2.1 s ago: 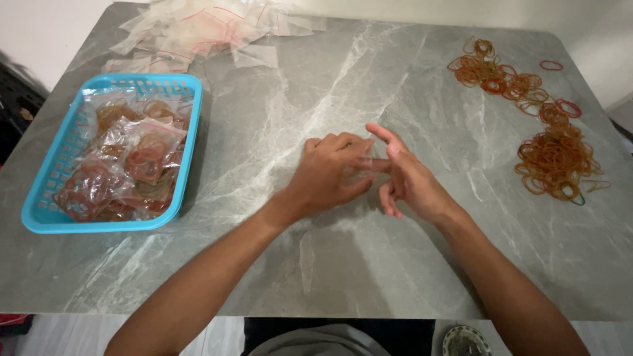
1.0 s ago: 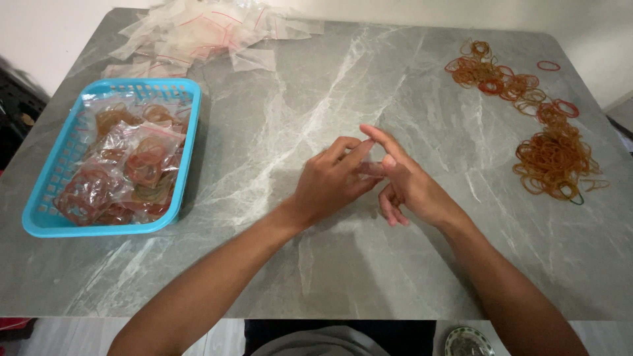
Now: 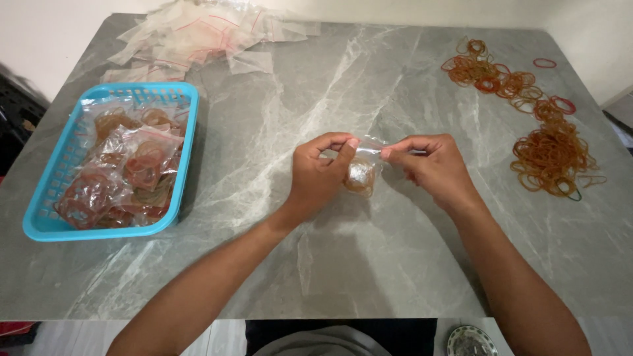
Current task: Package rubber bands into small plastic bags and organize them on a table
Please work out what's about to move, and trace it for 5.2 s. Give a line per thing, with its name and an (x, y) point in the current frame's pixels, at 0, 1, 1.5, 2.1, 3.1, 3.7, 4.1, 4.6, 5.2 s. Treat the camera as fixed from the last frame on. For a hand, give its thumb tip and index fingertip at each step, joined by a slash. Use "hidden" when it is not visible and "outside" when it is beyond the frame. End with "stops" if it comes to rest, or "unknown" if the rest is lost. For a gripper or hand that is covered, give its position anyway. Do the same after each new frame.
small zip bag filled with rubber bands: (362, 170) (359, 169) (131, 146) (125, 155) stops
empty clear zip bag: (250, 61) (250, 61) (250, 61) (258, 61) (360, 166) (349, 165) (352, 168) (347, 171) (344, 175)
left hand: (357, 143)/(356, 141) (349, 134)/(356, 144) (101, 124)/(62, 115) (288, 100)/(276, 81) (354, 171)/(355, 167) (337, 163)/(341, 162) (357, 189)/(349, 139) (362, 184)/(351, 154) (364, 188)/(354, 166)
right hand: (386, 155)/(384, 150) (383, 151)/(383, 152) (399, 150)/(393, 156) (390, 162)/(387, 158) (362, 163)/(359, 167) (363, 164)/(361, 168) (357, 164)/(358, 175) (365, 162)/(362, 186) (345, 183)/(353, 206)

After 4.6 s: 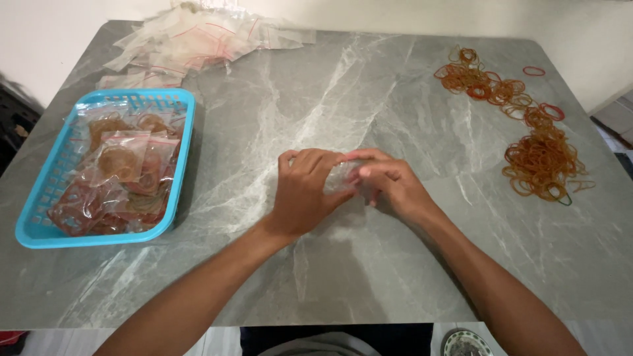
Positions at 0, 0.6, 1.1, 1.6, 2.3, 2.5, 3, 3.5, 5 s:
empty clear zip bag: (341, 177) (338, 181) (336, 183) (327, 187) (322, 188) (318, 189) (317, 190) (317, 191) (314, 184)
amber rubber band: hidden hidden hidden hidden hidden hidden hidden (538, 161) (344, 177)
left hand: (357, 190)/(346, 160) (359, 194)/(349, 172) (348, 205)/(335, 168) (334, 205)/(312, 197) (338, 210)/(323, 177) (327, 211)/(315, 176) (329, 212)/(317, 176) (328, 218)/(318, 183) (327, 204)/(314, 175)
right hand: (359, 168)/(357, 192) (340, 189)/(348, 212) (458, 143)/(455, 140) (513, 186)/(569, 184) (492, 140)/(505, 140) (365, 159)/(378, 165) (466, 172)/(471, 165) (540, 155)/(551, 164) (505, 176)/(510, 176)

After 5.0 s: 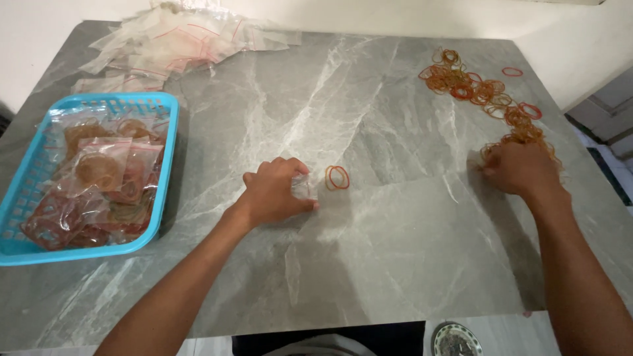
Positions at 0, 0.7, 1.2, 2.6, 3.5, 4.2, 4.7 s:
amber rubber band: hidden hidden hidden hidden (457, 132) (340, 182) (340, 182)
right hand: (488, 173)/(492, 173) (339, 190)/(342, 186) (486, 150)/(499, 161) (498, 133)/(509, 124) (456, 132)/(466, 128) (377, 152)/(378, 146) (495, 165)/(523, 167)

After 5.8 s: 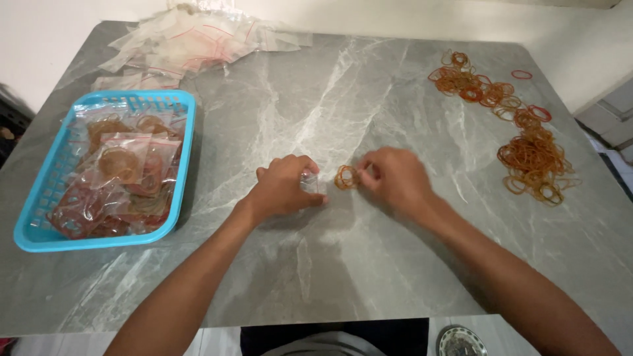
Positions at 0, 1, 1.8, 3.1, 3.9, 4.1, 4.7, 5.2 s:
yellow rubber band: (348, 178) (336, 185) stops
right hand: (359, 170)/(362, 169) (528, 149)/(532, 147) (366, 164)/(365, 157) (547, 144)/(552, 149) (550, 137)/(546, 153) (547, 144)/(535, 148) (503, 149)/(527, 157) (337, 186)/(349, 183)

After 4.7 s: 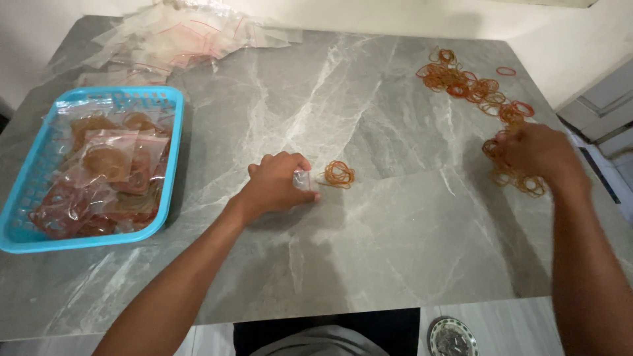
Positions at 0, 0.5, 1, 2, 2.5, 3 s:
right hand: (489, 143)/(511, 150) (328, 181)/(340, 178) (494, 150)/(501, 153) (354, 170)/(351, 165) (425, 164)/(427, 155) (500, 174)/(501, 180)

